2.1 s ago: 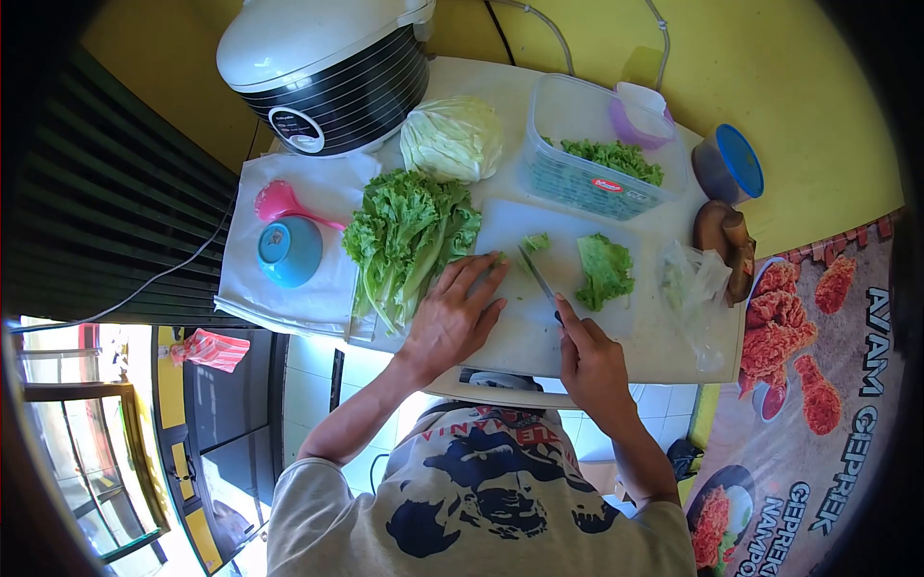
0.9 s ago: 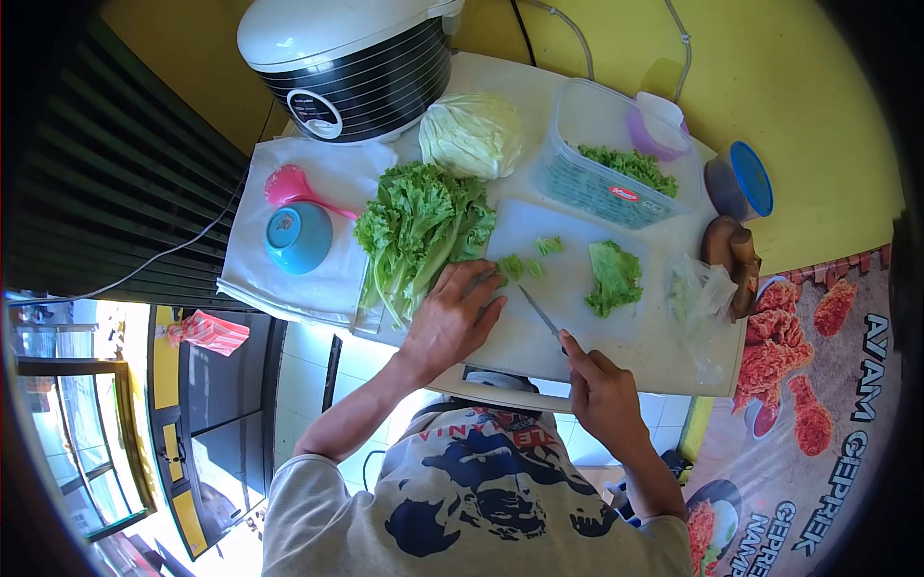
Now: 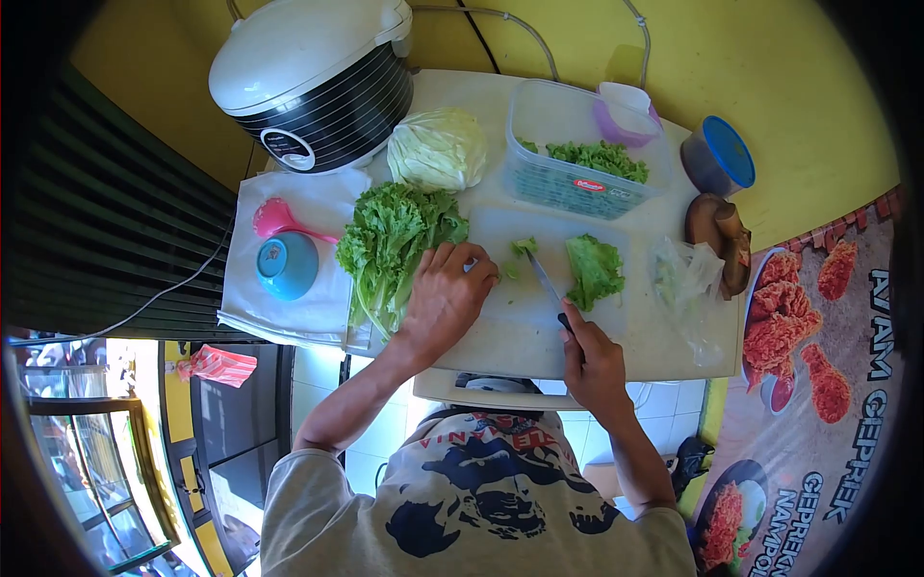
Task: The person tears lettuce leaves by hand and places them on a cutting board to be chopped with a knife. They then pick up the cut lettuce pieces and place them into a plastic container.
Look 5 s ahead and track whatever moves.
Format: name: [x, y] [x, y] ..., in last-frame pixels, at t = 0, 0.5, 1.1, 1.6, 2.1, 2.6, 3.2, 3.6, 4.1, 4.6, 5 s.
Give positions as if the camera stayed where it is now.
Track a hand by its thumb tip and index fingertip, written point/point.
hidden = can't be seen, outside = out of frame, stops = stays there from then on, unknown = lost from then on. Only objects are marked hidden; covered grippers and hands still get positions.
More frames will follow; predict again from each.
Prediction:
black-handled knife: [552, 291] [558, 289] [566, 288] [571, 290] [569, 293] [594, 263] [559, 235] [535, 250] [524, 302] [523, 294] [555, 300]
small lettuce bits: [505, 270] [519, 250] [559, 142] hidden hidden hidden hidden hidden hidden hidden hidden
small lettuce stem piece: [528, 146] [528, 146] [541, 140] [551, 135] [539, 128] [544, 289] [530, 266] [506, 270] [511, 270] stops
left hand: [491, 281]/[492, 264] [511, 274]/[515, 263] [548, 172]/[548, 126] [550, 138]/[550, 128] [558, 123]/[551, 123] [533, 282]/[536, 274] [513, 267]/[510, 249] [498, 288]/[492, 258] [492, 299]/[495, 274] [492, 284]/[496, 271] [495, 270]/[497, 260]
right hand: [566, 337]/[564, 301] [570, 334]/[572, 295] [574, 329]/[578, 295] [577, 330]/[581, 295] [575, 331]/[583, 295] [563, 311]/[570, 291] [538, 278]/[545, 265] [537, 288]/[547, 249] [541, 360]/[534, 310] [542, 354]/[535, 301] [568, 348]/[567, 304]

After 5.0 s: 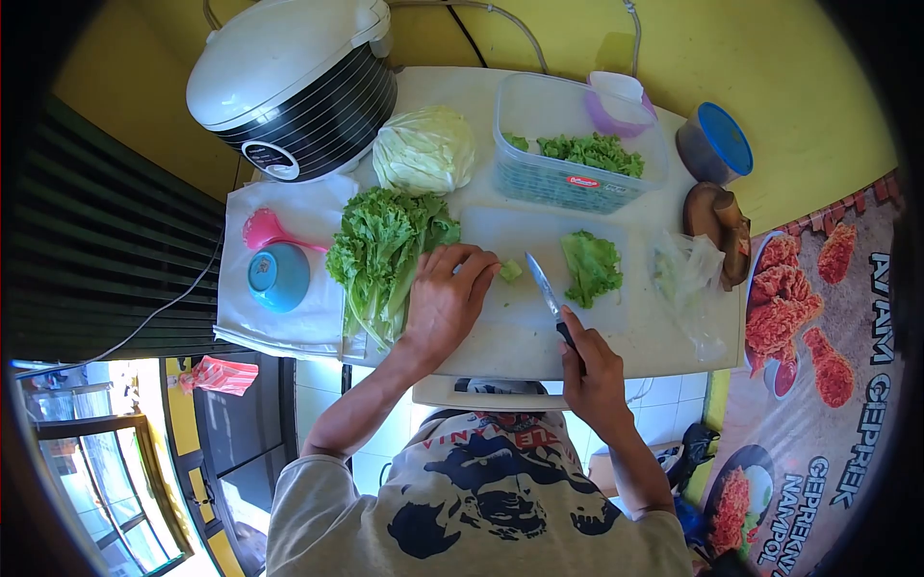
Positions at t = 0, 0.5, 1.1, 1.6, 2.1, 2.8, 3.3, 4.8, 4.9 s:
black-handled knife: [552, 301] [565, 280] [571, 284] [646, 285] [632, 279] [576, 236] [572, 228] [561, 281] [566, 247]
large green lettuce leaf piece: [592, 267] [592, 267] [592, 267] [594, 269] [551, 277] [498, 232] [512, 256] [515, 284] [518, 272]
small lettuce stem piece: [508, 271] [513, 266] [534, 144] [515, 141] stops
left hand: [489, 273]/[490, 263] [504, 271]/[503, 265] [529, 134]/[526, 124] [566, 258]/[571, 235] [547, 258]/[565, 243] [499, 262]/[511, 246] [492, 275]/[502, 251] [503, 297]/[509, 255] [511, 285]/[505, 232]
right hand: [567, 349]/[564, 306] [569, 323]/[577, 284] [574, 326]/[583, 288] [625, 310]/[639, 287] [603, 310]/[610, 292] [588, 274]/[586, 249] [585, 261]/[590, 236] [542, 288]/[553, 264] [544, 271]/[555, 263]

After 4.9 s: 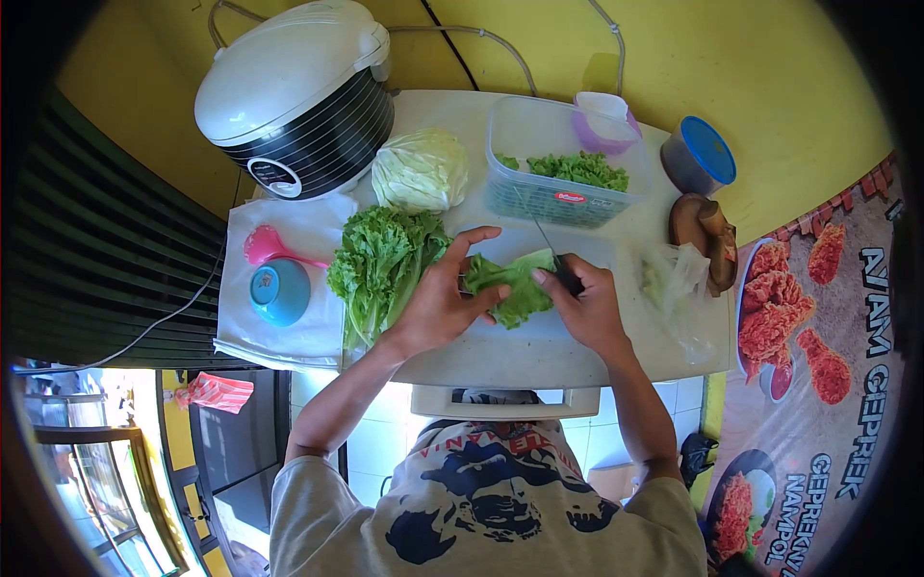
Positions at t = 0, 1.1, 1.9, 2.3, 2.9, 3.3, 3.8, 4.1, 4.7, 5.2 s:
black-handled knife: [556, 260] [545, 287] [536, 273] [569, 327] [563, 285] [528, 283] [525, 286] [523, 283] [556, 311] [566, 295]
left hand: [505, 296]/[498, 246] [516, 321]/[521, 270] [515, 321]/[521, 270] [513, 321]/[519, 270] [506, 331]/[509, 275] [507, 337]/[503, 274] unknown
right hand: [535, 282]/[546, 275] [564, 327]/[555, 290] [551, 316]/[545, 273] [589, 371]/[582, 333] [575, 328]/[573, 287] [543, 334]/[539, 286] [545, 335]/[533, 292] [545, 333]/[534, 285] [572, 358]/[566, 317] [578, 338]/[578, 297]

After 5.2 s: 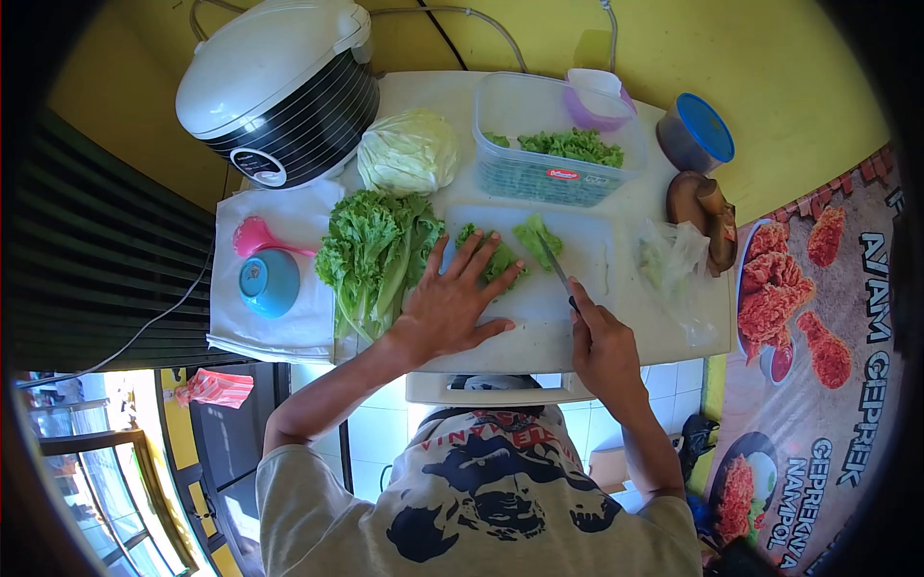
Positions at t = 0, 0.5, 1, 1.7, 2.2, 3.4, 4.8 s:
black-handled knife: [562, 276] [514, 269] [508, 267] [546, 318] [509, 270] [535, 258] [520, 287]
left hand: [509, 323]/[516, 262] [497, 317]/[483, 254] [497, 317]/[485, 254] [497, 311]/[481, 259] [487, 292]/[482, 260] [481, 263]/[488, 234] [473, 272]/[479, 264]
right hand: [575, 321]/[574, 277] [540, 317]/[526, 277] [534, 316]/[518, 273] [571, 366]/[561, 322] [531, 315]/[520, 272] [542, 295]/[546, 271] [547, 331]/[532, 287]

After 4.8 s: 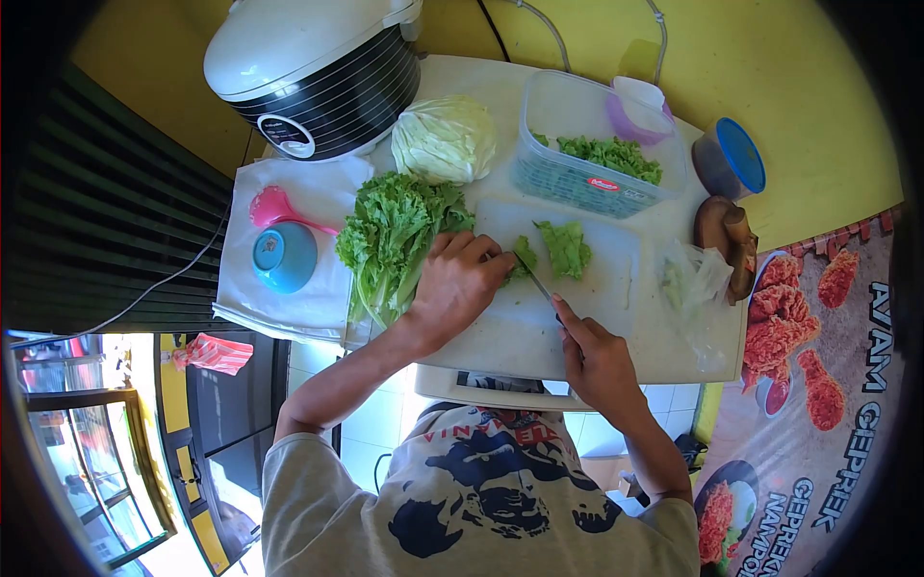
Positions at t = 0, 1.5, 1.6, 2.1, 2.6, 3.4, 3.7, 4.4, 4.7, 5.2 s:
black-handled knife: [544, 291] [545, 300] [545, 298] [535, 296] [537, 300] [539, 295] [534, 299] [518, 276] [528, 292] [548, 289]
large green lettuce leaf piece: [517, 260] [518, 262] [515, 260] [512, 261] [513, 262] [511, 262] [509, 261] [505, 254] [512, 263] [554, 252]
left hand: [499, 270]/[507, 264] [499, 278]/[508, 264] [495, 285]/[504, 271] [493, 288]/[503, 271] [493, 286]/[504, 271] [496, 268]/[498, 248] [497, 277]/[496, 270] [493, 277]/[498, 269] [494, 280]/[497, 268] [513, 264]/[506, 240]
right hand: [565, 339]/[557, 293] [565, 349]/[557, 304] [565, 348]/[557, 303] [551, 352]/[546, 304] [553, 357]/[547, 308] [557, 348]/[552, 302] [547, 351]/[546, 302] [538, 331]/[531, 281] [547, 348]/[541, 300] [559, 347]/[560, 296]

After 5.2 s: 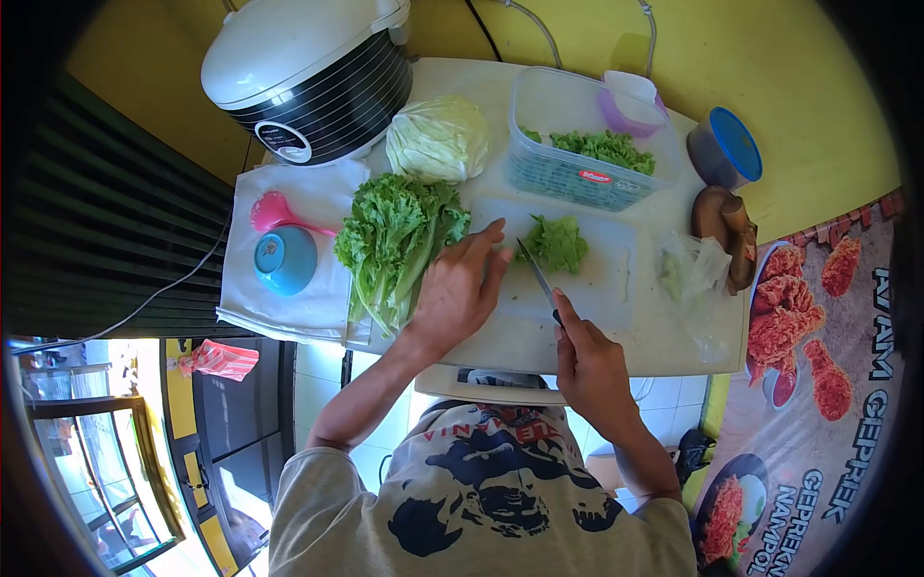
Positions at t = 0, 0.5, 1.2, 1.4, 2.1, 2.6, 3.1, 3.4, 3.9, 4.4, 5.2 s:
black-handled knife: [544, 283] [543, 295] [529, 292] [534, 298] [539, 277] [528, 294] [528, 293] [526, 290] [529, 289] [523, 302] [514, 289]
large green lettuce leaf piece: [549, 245] [510, 261] [502, 263] [498, 262] [491, 267] [503, 263] [504, 261] [502, 263] [499, 265] [496, 262] [492, 257]
left hand: [508, 258]/[500, 235] [488, 275]/[492, 260] [474, 283]/[492, 266] [474, 284]/[491, 268] [474, 280]/[493, 266] [482, 275]/[487, 267] [490, 272]/[485, 263] [483, 275]/[484, 265] [478, 277]/[482, 263] stops
right hand: [557, 340]/[556, 289] [561, 343]/[555, 297] [551, 340]/[542, 293] [552, 342]/[541, 295] [559, 324]/[552, 279] [552, 341]/[541, 295] [552, 342]/[542, 297] [555, 343]/[541, 294] [555, 337]/[546, 291] [545, 350]/[537, 303] [537, 334]/[523, 287]

